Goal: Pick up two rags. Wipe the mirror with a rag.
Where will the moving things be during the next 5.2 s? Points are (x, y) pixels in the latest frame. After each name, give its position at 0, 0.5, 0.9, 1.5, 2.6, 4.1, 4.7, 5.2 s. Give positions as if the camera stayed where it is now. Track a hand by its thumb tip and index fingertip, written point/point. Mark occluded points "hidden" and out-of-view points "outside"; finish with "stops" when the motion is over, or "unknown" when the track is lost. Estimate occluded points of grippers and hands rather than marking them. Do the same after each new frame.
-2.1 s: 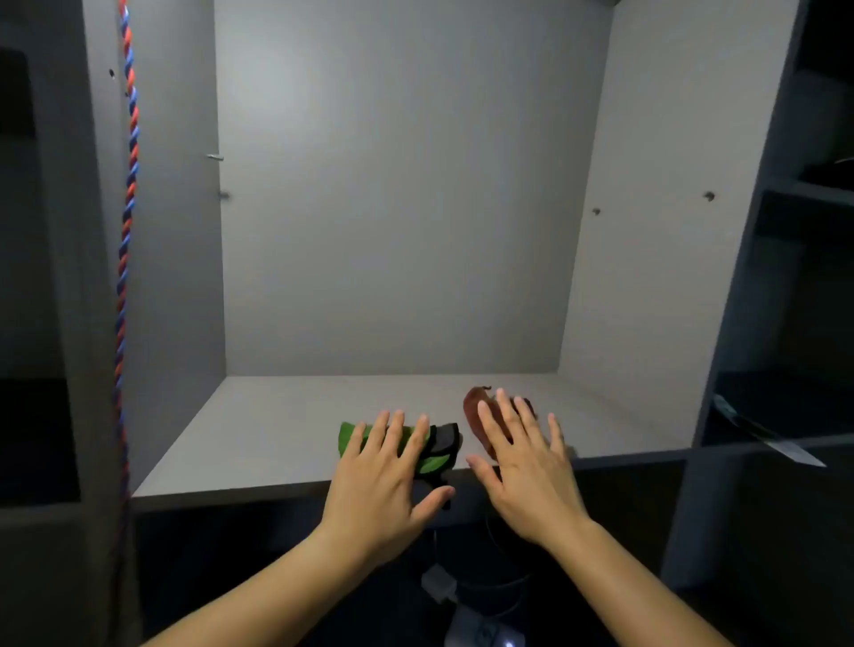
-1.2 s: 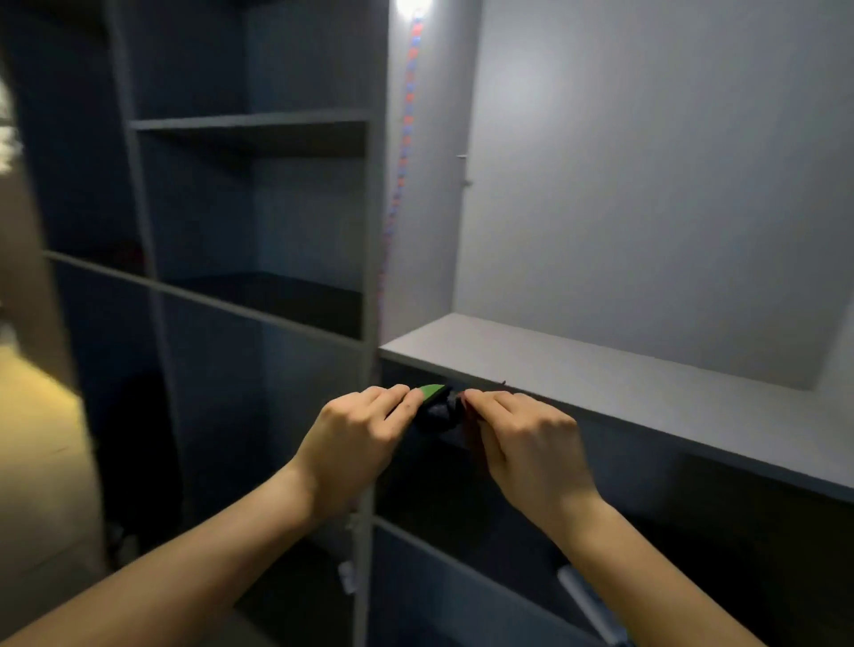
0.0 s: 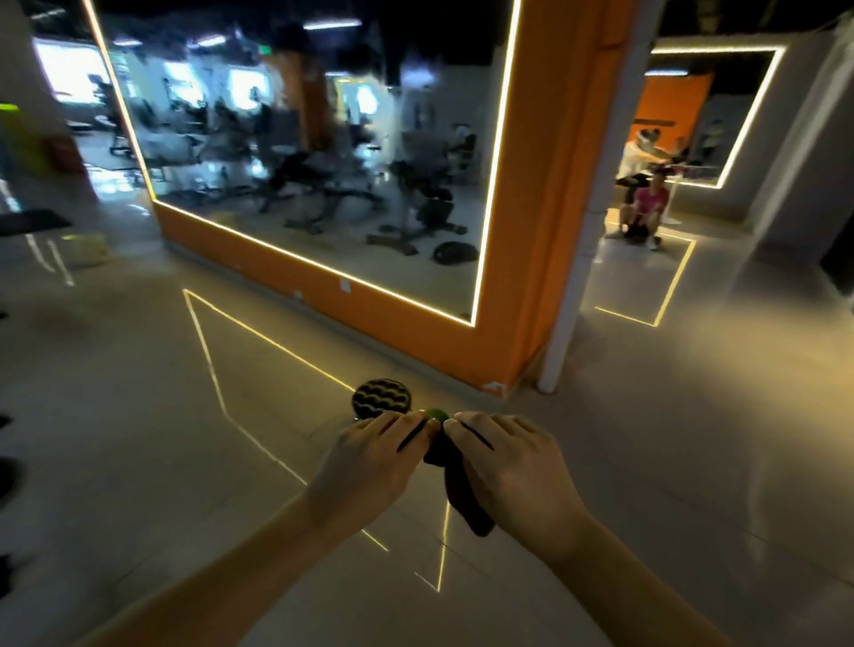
green and black rag: (436, 435) (387, 298) (386, 264) (424, 250) (413, 231) (443, 69) (434, 44) (447, 32)
dark red rag: (466, 494) (411, 294) (389, 248) (430, 244) (395, 244) hidden hidden hidden
left hand: (423, 446)/(433, 426) (376, 308)/(383, 290) (373, 271)/(381, 259) (416, 248)/(420, 248) (407, 229)/(413, 225) (441, 56)/(443, 51) (418, 27)/(420, 22) (408, 50)/(406, 37)
right hand: (459, 458)/(450, 422) (404, 295)/(399, 289) (401, 259)/(397, 256) (433, 254)/(433, 255) (412, 236)/(415, 223) (448, 57)/(449, 53) (432, 51)/(441, 32) (443, 39)/(449, 16)

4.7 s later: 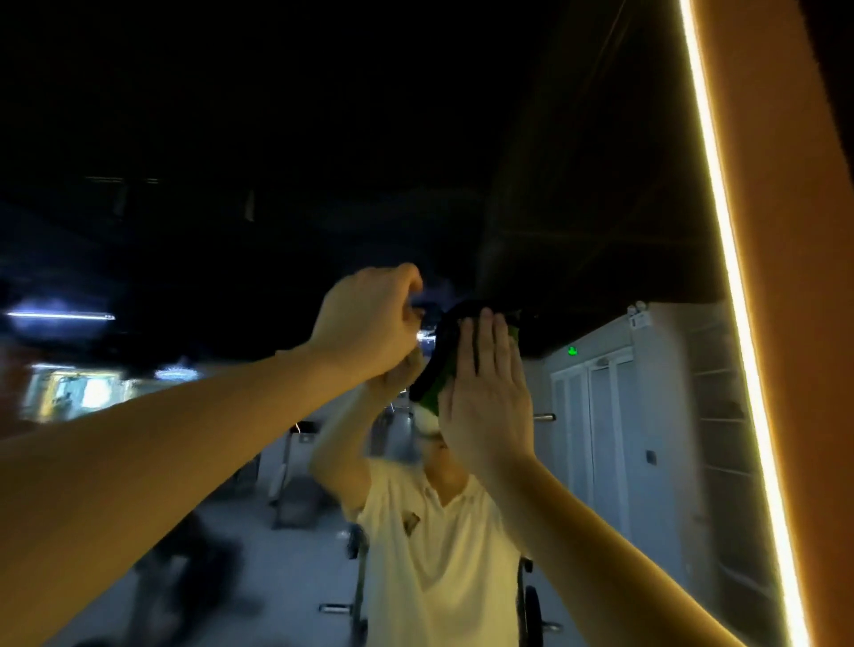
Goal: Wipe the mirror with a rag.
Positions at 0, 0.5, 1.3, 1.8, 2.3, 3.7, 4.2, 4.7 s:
green and black rag: (451, 352) (498, 327) (522, 313) (309, 428) (482, 384) (513, 463) (359, 622) (287, 517)
left hand: (415, 303)/(418, 290) (354, 362)/(335, 326) (345, 365)/(312, 316) (273, 402)/(278, 353) (307, 434)/(295, 369) outside/(259, 531) outside/(223, 559) (204, 598)/(186, 513)
right hand: (448, 371)/(470, 325) (488, 344)/(503, 290) (497, 321)/(531, 278) (293, 475)/(294, 414) (449, 406)/(486, 370) (491, 501)/(529, 452) outside/(355, 611) (279, 577)/(290, 501)

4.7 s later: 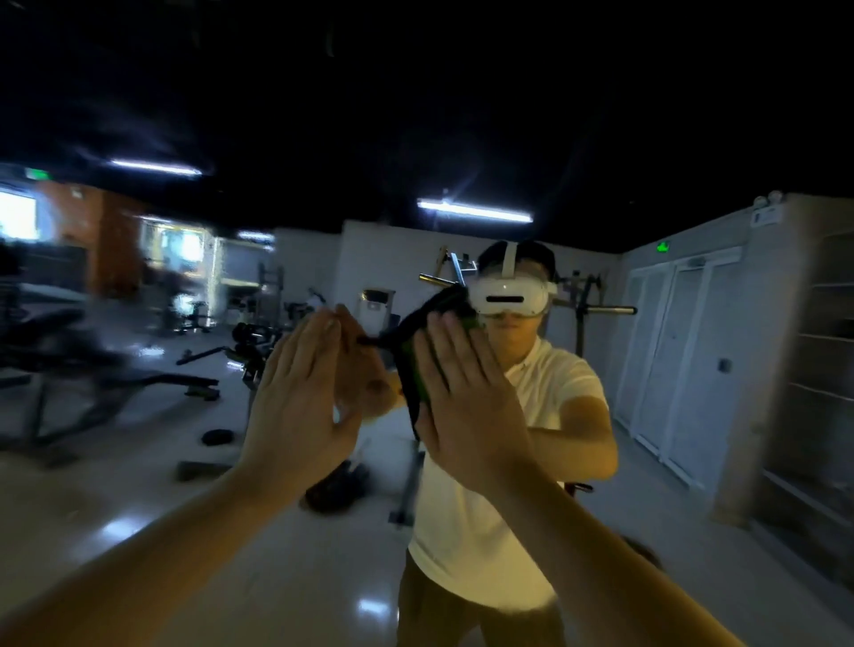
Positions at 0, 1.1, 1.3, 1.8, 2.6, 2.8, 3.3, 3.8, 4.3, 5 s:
green and black rag: (427, 340) (390, 357) (453, 251) (499, 245) (431, 152) (389, 182) (379, 148) (519, 195) (493, 232) (481, 152)
left hand: (359, 393)/(334, 322) (326, 387)/(324, 319) (327, 394)/(324, 314) (315, 395)/(323, 310) (353, 341)/(323, 260) (346, 338)/(321, 261) (344, 337)/(326, 263) (341, 344)/(325, 267) (339, 371)/(325, 265) (336, 368)/(317, 266)
right hand: (420, 390)/(430, 326) (390, 405)/(392, 344) (442, 293)/(456, 227) (481, 268)/(527, 211) (398, 163)/(456, 120) (371, 204)/(408, 142) (356, 165)/(391, 110) (496, 192)/(555, 162) (468, 250)/(509, 193) (435, 182)/(480, 118)

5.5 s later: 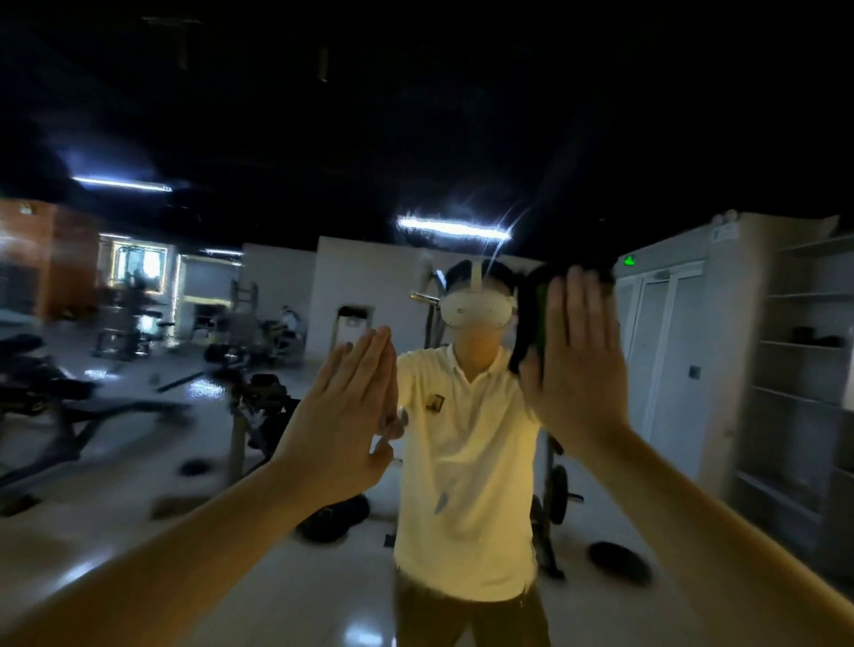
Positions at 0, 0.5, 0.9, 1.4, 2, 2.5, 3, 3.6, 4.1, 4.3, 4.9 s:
green and black rag: (550, 310) (540, 384) (430, 315) (451, 366) (425, 442) (622, 475) (452, 500) (502, 537) (416, 574) (595, 547) (427, 554)
left hand: (387, 440)/(380, 344) (386, 472)/(383, 377) (389, 435)/(377, 361) (357, 459)/(362, 376) (381, 510)/(392, 429) (406, 532)/(383, 436) (370, 574)/(367, 478) (370, 591)/(368, 484) (367, 598)/(364, 509) (423, 611)/(393, 522) (393, 586)/(370, 512)
right hand: (531, 338)/(562, 281) (528, 434)/(538, 375) (433, 360)/(429, 302) (451, 406)/(454, 347) (414, 492)/(422, 429) (579, 520)/(627, 487) (452, 550)/(458, 487) (503, 593)/(506, 526) (420, 635)/(417, 561) (580, 605)/(603, 532) (431, 608)/(428, 534)

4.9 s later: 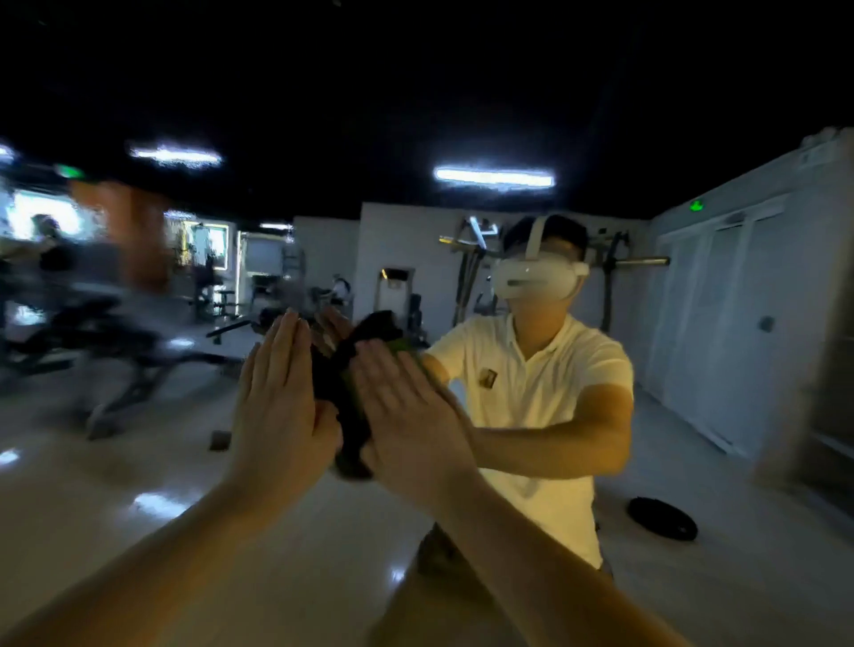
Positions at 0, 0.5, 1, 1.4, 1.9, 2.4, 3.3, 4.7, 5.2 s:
green and black rag: (363, 374) (522, 309) (642, 398) (432, 475) (433, 532) (635, 557) (421, 525) outside outside
left hand: (318, 388)/(299, 322) (369, 423)/(339, 359) (383, 473)/(353, 392) (358, 457)/(352, 404) (371, 474)/(347, 416) (401, 592)/(386, 524) (360, 601)/(349, 526) outside/(356, 567) outside/(317, 622)
right hand: (367, 426)/(363, 353) (466, 341)/(512, 280) (593, 417)/(651, 361) (423, 508)/(422, 451) (418, 573)/(428, 518) (571, 561)/(639, 526) (389, 568)/(405, 508) outside outside/(407, 637)

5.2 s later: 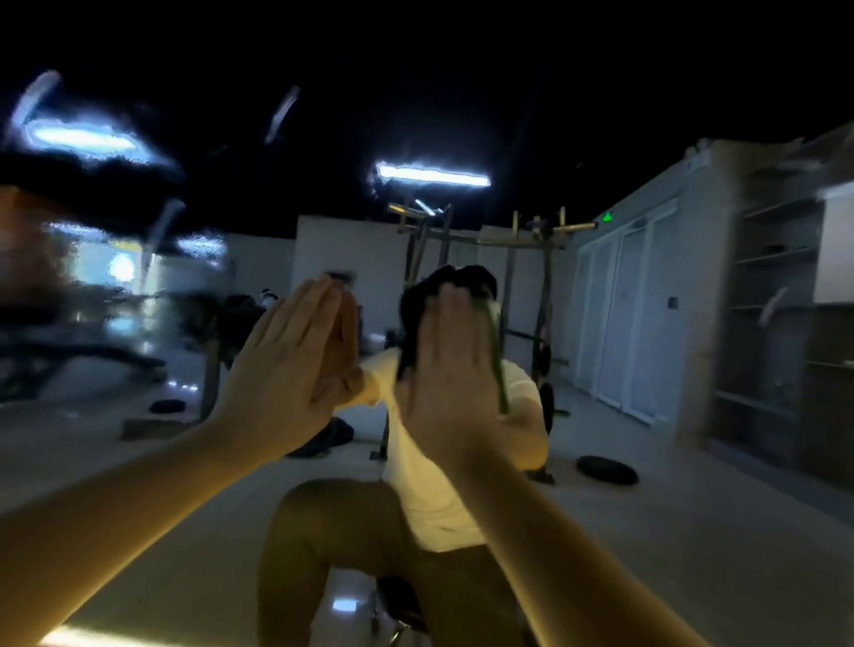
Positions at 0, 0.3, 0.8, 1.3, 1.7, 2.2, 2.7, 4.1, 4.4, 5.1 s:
green and black rag: (448, 307) (401, 367) (516, 371) (620, 413) (347, 397) (419, 236) (480, 130) (237, 125) outside outside
left hand: (355, 353)/(334, 294) (316, 381)/(299, 314) (356, 392)/(328, 321) (337, 405)/(299, 337) (299, 399)/(298, 339) (257, 278)/(241, 216) (276, 252)/(258, 190) (204, 146)/(204, 87) (212, 152)/(200, 85) (203, 119)/(167, 41)
right hand: (407, 359)/(438, 302) (395, 421)/(391, 358) (473, 413)/(515, 378) (591, 446)/(644, 412) (318, 449)/(335, 392) (384, 283)/(422, 236) (444, 139)/(499, 94) (244, 186)/(236, 118) (402, 2)/outside outside

